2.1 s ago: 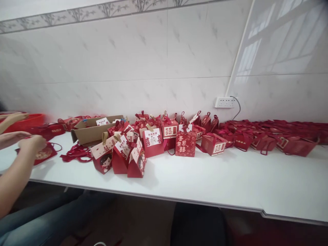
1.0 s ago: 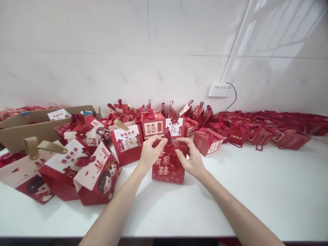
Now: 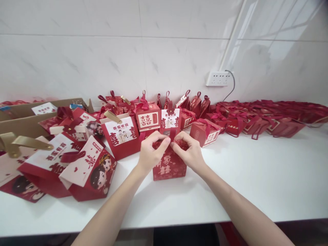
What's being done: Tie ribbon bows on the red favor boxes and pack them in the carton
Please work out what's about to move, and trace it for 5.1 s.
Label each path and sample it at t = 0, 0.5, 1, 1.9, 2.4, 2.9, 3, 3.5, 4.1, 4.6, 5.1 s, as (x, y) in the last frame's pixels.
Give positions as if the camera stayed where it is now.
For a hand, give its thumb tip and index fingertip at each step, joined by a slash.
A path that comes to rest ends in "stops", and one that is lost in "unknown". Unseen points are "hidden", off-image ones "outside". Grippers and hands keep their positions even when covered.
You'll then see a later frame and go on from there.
red floral favor box with gold characters: (170, 161) (171, 162) (171, 162) (172, 139) (176, 135) (178, 139) (176, 138) (172, 132) (171, 132) (179, 132) (173, 158)
left hand: (168, 140)/(169, 142) (168, 142)/(169, 142) (168, 142)/(169, 142) (157, 130)/(160, 130) (168, 144)/(155, 123) (174, 160)/(167, 148) (167, 150)/(158, 139) (155, 130)/(156, 136) (155, 130)/(151, 136) (143, 131)/(155, 131) (160, 136)/(160, 134)
right hand: (172, 142)/(176, 145) (174, 141)/(178, 144) (175, 142)/(175, 143) (180, 135)/(178, 134) (179, 132)/(171, 130) (185, 132)/(178, 132) (187, 130)/(180, 131) (189, 126)/(184, 141) (188, 127)/(185, 138) (196, 124)/(193, 123) (179, 139)/(175, 135)

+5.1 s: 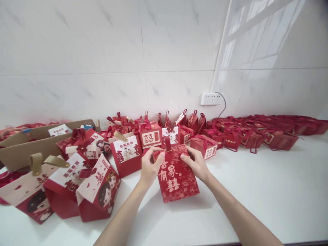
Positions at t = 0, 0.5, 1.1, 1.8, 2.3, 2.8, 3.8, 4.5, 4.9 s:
red floral favor box with gold characters: (176, 174) (173, 178) (171, 181) (171, 181) (173, 180) (174, 180) (176, 183) stops
right hand: (179, 154)/(175, 151) (175, 158)/(172, 158) (174, 161)/(169, 157) (170, 156)/(171, 158) unknown

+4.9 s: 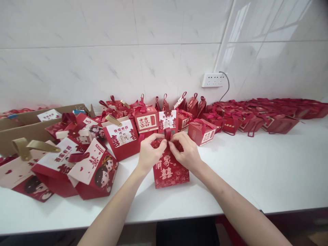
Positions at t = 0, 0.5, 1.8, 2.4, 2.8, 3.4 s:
red floral favor box with gold characters: (171, 166) (170, 166) (205, 240) hidden hidden hidden
left hand: (165, 140)/(165, 139) (165, 140)/(165, 139) (157, 137)/(159, 143) (164, 144)/(164, 147) (282, 184)/(272, 176) outside
right hand: (171, 142)/(172, 145) (171, 142)/(172, 143) (224, 194)/(200, 172) unknown

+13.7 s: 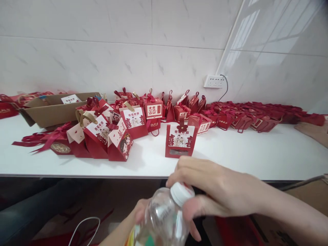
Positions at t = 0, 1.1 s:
clear plastic bottle with white cap: (160, 226) (170, 215)
right hand: (182, 216)/(175, 196) (185, 188)/(191, 188)

